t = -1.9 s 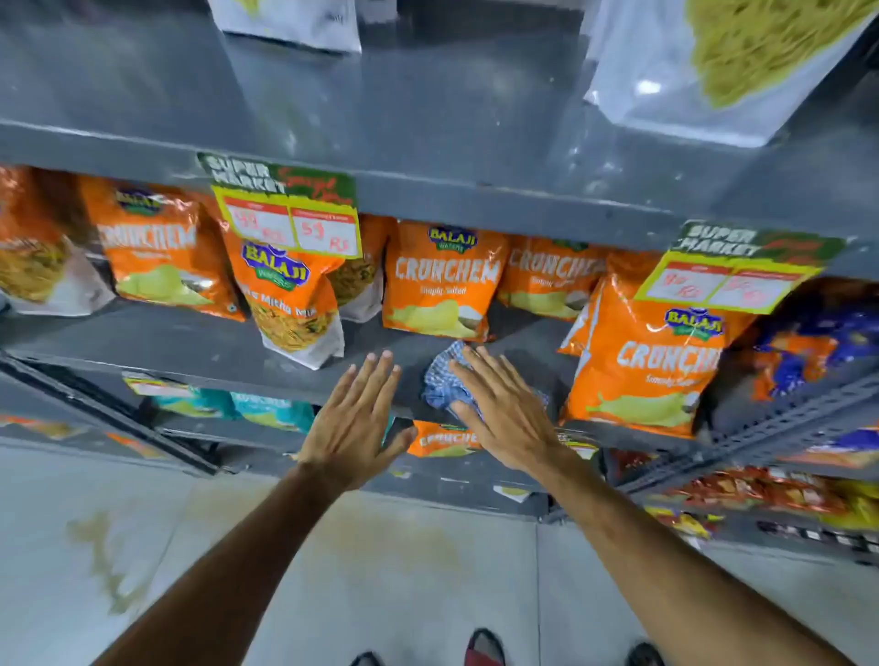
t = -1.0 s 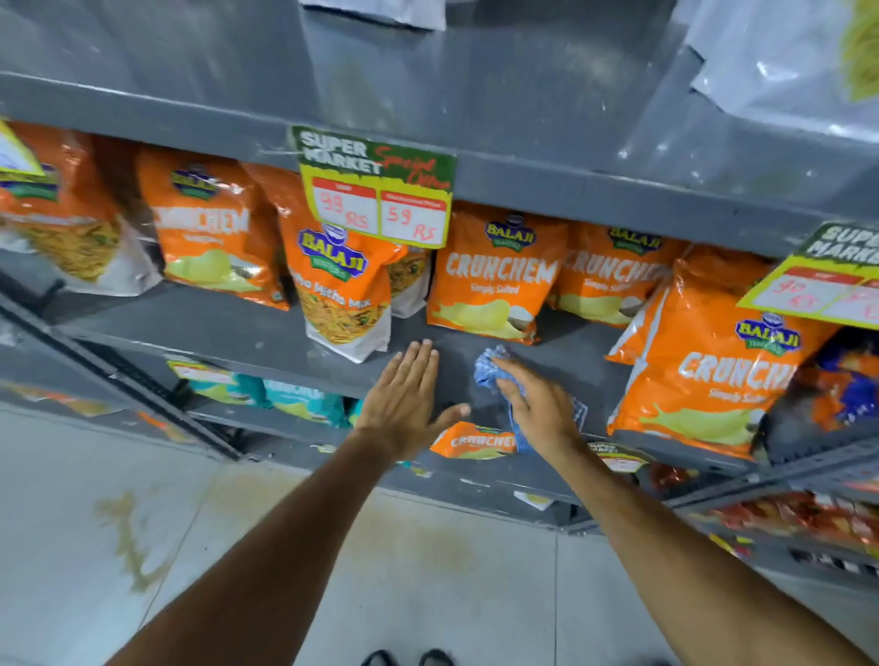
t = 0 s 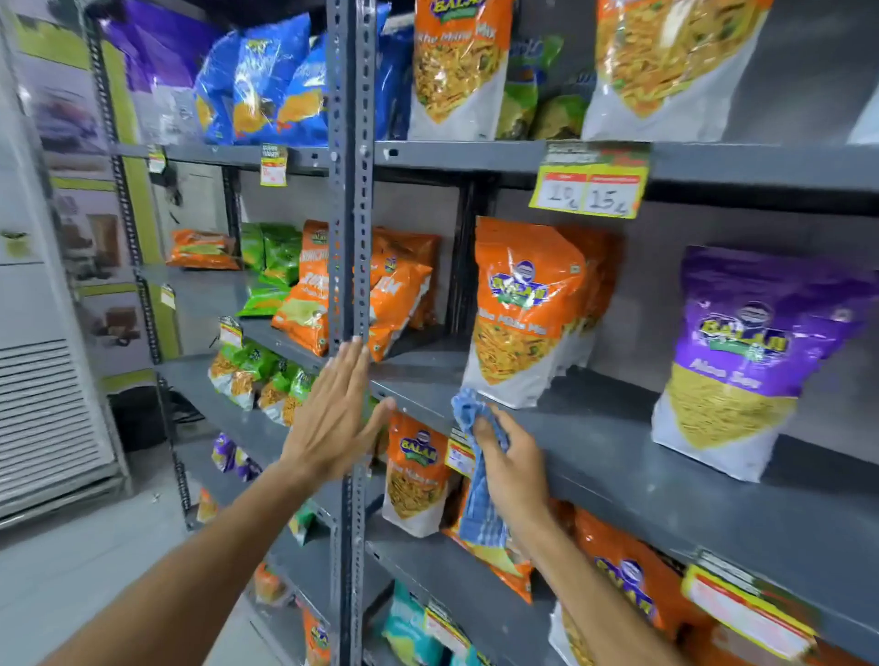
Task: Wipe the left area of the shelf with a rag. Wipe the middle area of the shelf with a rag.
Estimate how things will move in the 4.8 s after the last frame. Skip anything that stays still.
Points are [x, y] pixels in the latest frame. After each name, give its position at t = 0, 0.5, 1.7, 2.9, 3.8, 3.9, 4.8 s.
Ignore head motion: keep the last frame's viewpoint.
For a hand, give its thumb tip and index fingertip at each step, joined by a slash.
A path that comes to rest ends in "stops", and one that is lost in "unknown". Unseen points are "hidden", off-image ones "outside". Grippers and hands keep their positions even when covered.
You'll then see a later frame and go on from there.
blue checkered rag: [478, 474] [433, 332] [426, 385] [411, 383] [471, 414] [468, 423] [611, 408]
left hand: [391, 396]/[361, 342] [379, 275]/[362, 237] [378, 278]/[358, 237] [379, 281]/[360, 239] [413, 379]/[422, 338] [425, 381]/[431, 345] [451, 403]/[444, 365]
right hand: [470, 415]/[464, 406] [436, 290]/[444, 293] [409, 364]/[402, 355] [393, 374]/[378, 360] [416, 391]/[415, 376] [435, 403]/[435, 384] [605, 370]/[606, 366]

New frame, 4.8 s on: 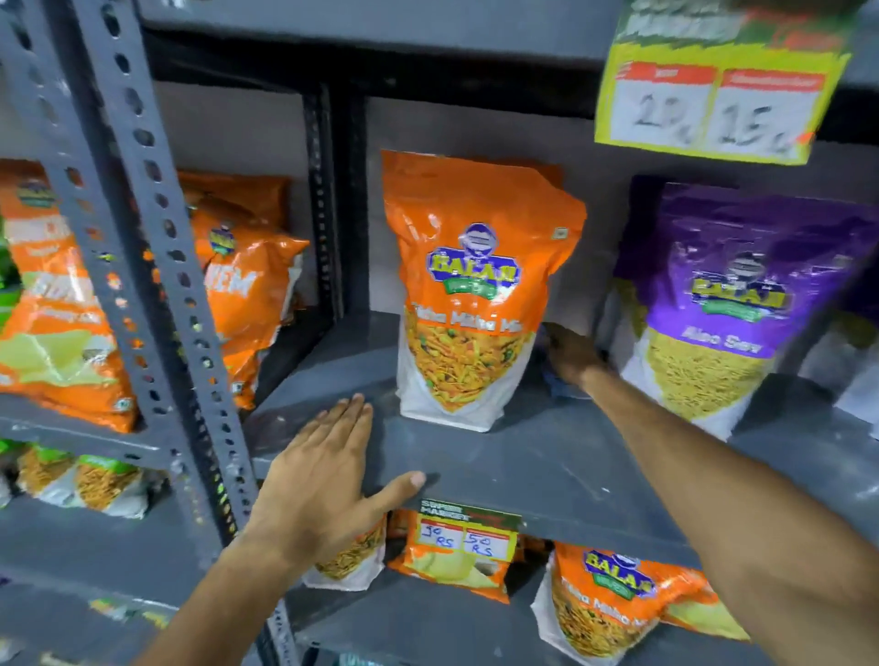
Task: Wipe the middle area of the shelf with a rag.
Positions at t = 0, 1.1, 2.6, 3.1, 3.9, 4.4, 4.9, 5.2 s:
blue checkered rag: [560, 379] [570, 441] [564, 396] [588, 362] [574, 499] [572, 528] [786, 552] [830, 438]
left hand: [417, 472]/[367, 393] [418, 478]/[367, 404] [417, 471]/[367, 399] [419, 473]/[372, 395] [416, 476]/[365, 402] [503, 528]/[480, 437] [735, 561]/[625, 425] [738, 562]/[619, 429]
right hand: [549, 337]/[543, 329] [550, 412]/[532, 390] [525, 357]/[524, 350] [515, 343]/[523, 346] [542, 460]/[535, 421] [521, 475]/[514, 437] [734, 495]/[707, 458] [844, 388]/[825, 376]

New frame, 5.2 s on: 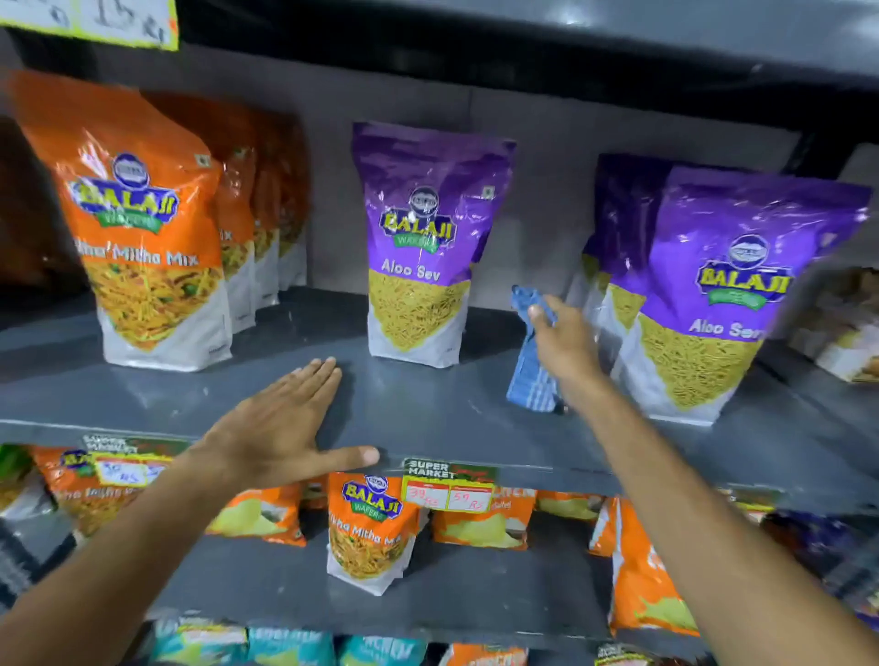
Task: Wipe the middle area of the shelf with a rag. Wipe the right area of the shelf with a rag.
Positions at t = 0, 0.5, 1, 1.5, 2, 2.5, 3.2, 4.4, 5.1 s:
blue checkered rag: [532, 357] [510, 332] [516, 397] [549, 423] [524, 329] [513, 333] [571, 435] [779, 418] [743, 389]
left hand: [369, 456]/[335, 360] [367, 454]/[337, 357] [371, 451]/[340, 361] [368, 452]/[341, 359] [368, 455]/[339, 352] [373, 453]/[343, 354] [375, 457]/[361, 367] [659, 489]/[577, 383] [662, 490]/[582, 383]
right hand: [534, 311]/[532, 305] [497, 307]/[491, 303] [505, 373]/[494, 351] [529, 381]/[516, 355] [504, 304]/[512, 309] [501, 312]/[502, 309] [543, 406]/[537, 376] [784, 381]/[778, 368] [711, 345]/[690, 342]

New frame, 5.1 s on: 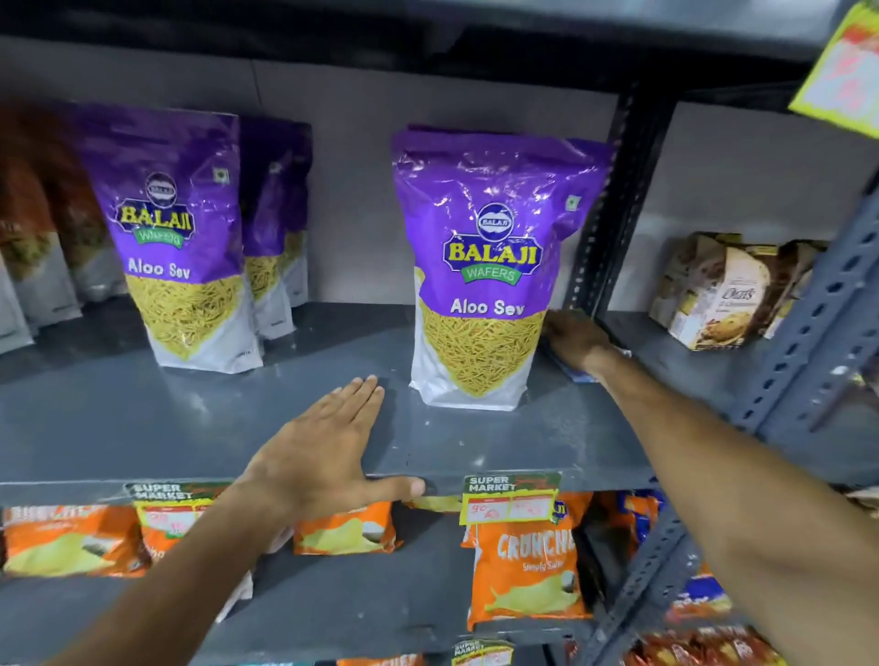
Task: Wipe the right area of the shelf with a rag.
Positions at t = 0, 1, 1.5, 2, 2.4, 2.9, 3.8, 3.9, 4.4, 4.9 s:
blue checkered rag: [577, 365] [603, 412] [573, 355] [581, 355] [583, 393] [579, 452] [556, 450] [555, 440] [539, 480] [314, 489]
left hand: [418, 487]/[380, 376] [416, 482]/[378, 377] [416, 483]/[379, 373] [418, 483]/[383, 375] [421, 482]/[382, 377] [420, 482]/[379, 377] [418, 483]/[379, 379] [418, 483]/[379, 378] [397, 490]/[349, 408] [287, 581]/[240, 499]
right hand: [543, 323]/[529, 321] [592, 390]/[587, 366] [543, 313]/[541, 311] [539, 312]/[536, 317] [559, 360]/[553, 360] [561, 411]/[551, 384] [541, 413]/[524, 378] [540, 406]/[519, 372] [512, 456]/[514, 418] [298, 510]/[274, 468]

